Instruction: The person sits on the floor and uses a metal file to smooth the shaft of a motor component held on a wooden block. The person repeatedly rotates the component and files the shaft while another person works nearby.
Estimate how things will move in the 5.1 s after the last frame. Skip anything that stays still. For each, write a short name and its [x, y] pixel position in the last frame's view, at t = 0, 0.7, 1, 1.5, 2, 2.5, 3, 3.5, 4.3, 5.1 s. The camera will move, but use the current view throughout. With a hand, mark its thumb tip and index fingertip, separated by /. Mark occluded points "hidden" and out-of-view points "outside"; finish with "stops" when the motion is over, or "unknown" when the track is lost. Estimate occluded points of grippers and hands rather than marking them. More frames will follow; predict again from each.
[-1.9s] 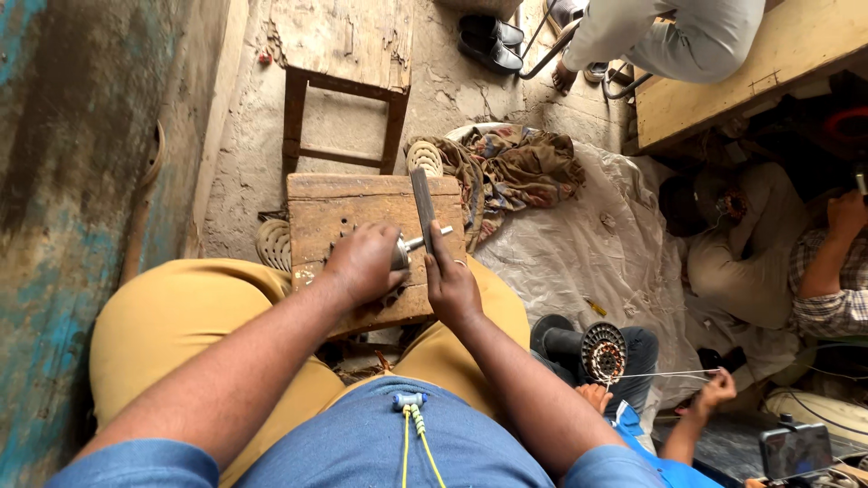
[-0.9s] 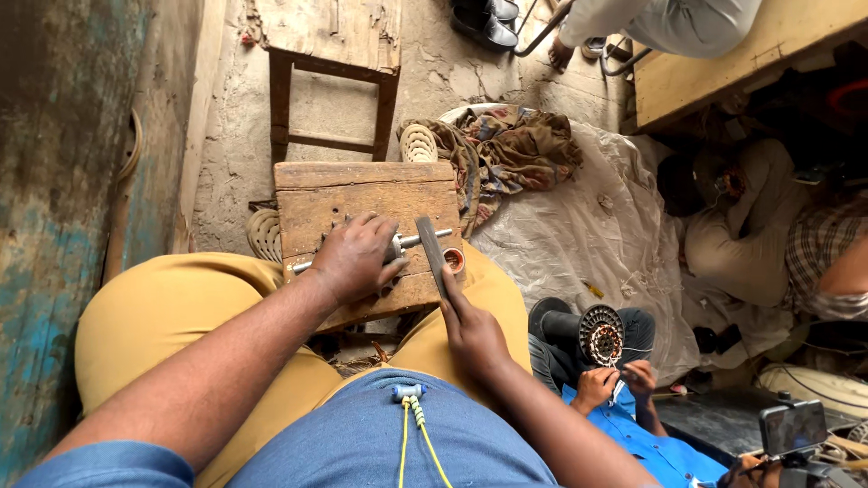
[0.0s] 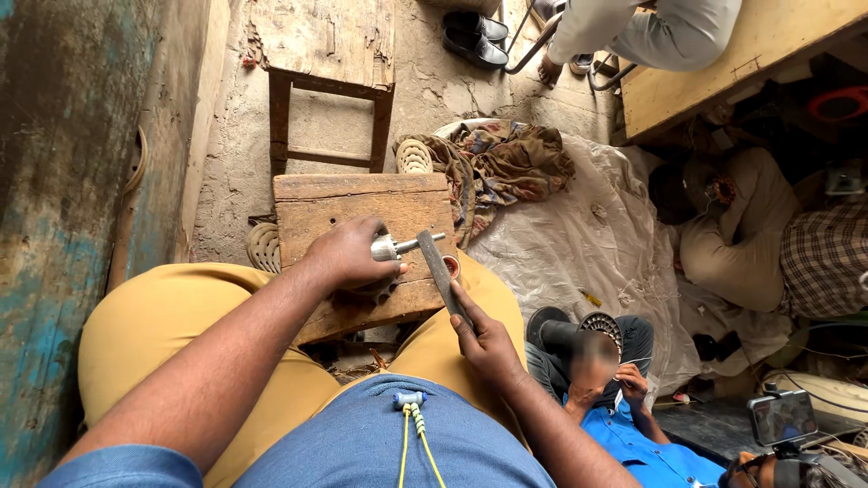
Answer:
flat metal file: [442, 279] [410, 205] [443, 266] [428, 255] [429, 242] [436, 271] [437, 269] [427, 276] [420, 261] [396, 220]
left hand: [403, 273]/[380, 230] [392, 276]/[382, 222] [393, 272]/[382, 224] [392, 279]/[383, 231] [399, 279]/[380, 213] [394, 273]/[375, 222] [402, 266]/[370, 220] [388, 278]/[376, 221] stops
right hand: [453, 322]/[454, 283] [411, 228]/[414, 195] [458, 302]/[455, 267] [438, 295]/[436, 256] [438, 283]/[439, 248] [450, 316]/[447, 277] [451, 316]/[450, 279] [443, 318]/[437, 280] [442, 311]/[436, 274] [413, 265]/[410, 230]

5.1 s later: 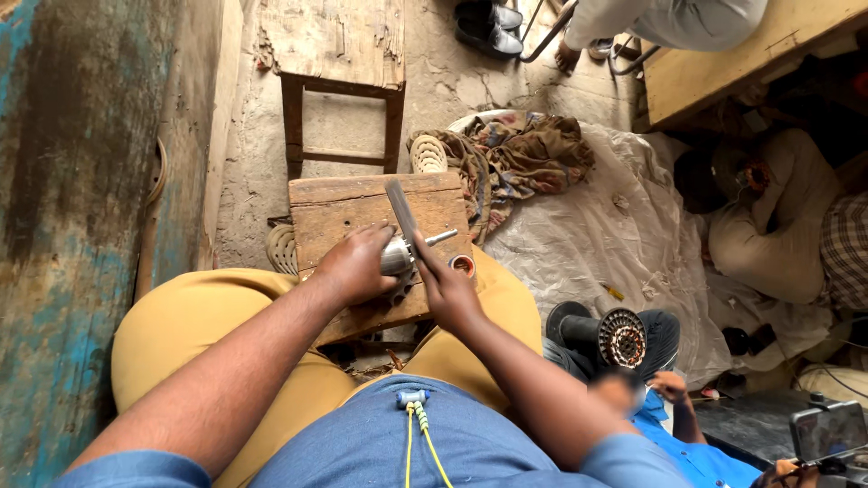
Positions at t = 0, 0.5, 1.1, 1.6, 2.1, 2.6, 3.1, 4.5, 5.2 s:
flat metal file: [408, 226] [422, 256] [409, 226] [423, 254] [434, 274] [415, 249] [395, 206] [412, 240] [439, 282]
right hand: [425, 271]/[422, 237] [435, 294]/[433, 258] [429, 276]/[424, 241] [443, 304]/[437, 267] [451, 316]/[442, 281] [439, 290]/[429, 255] [416, 254]/[409, 221] [440, 283]/[429, 252] [457, 320]/[442, 285]

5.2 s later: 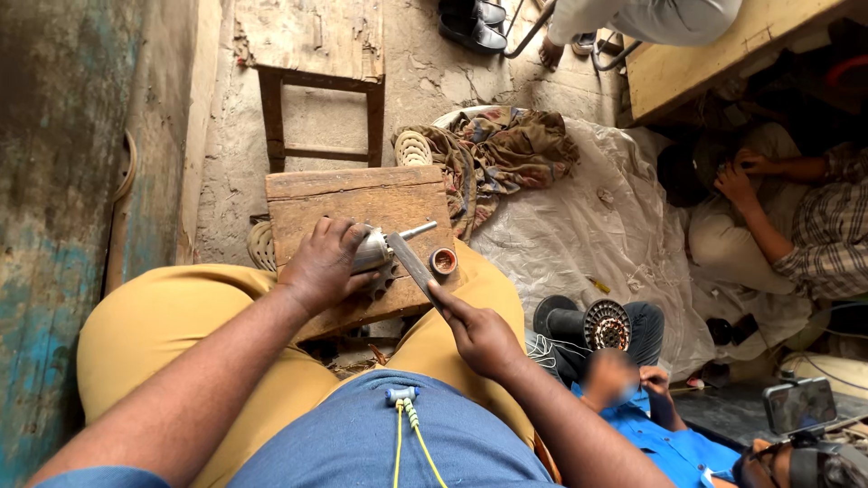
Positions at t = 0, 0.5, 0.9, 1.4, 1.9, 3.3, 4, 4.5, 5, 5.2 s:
flat metal file: [420, 275] [413, 270] [421, 275] [443, 285] [421, 265] [464, 269] [459, 264] [456, 268] [475, 283] [450, 292]
left hand: [372, 278]/[365, 225] [372, 273]/[361, 226] [380, 270]/[364, 227] [384, 264]/[360, 229] [384, 265]/[360, 228] [378, 270]/[355, 229] [380, 268]/[362, 223] [378, 268]/[367, 222] [382, 288]/[381, 235] [381, 286]/[385, 235]
right hand: [440, 313]/[424, 278] [441, 315]/[431, 279] [441, 315]/[431, 280] [457, 321]/[453, 291] [439, 304]/[432, 272] [450, 312]/[468, 274] [452, 314]/[468, 272] [465, 307]/[455, 280] [484, 316]/[490, 280] [469, 328]/[463, 292]

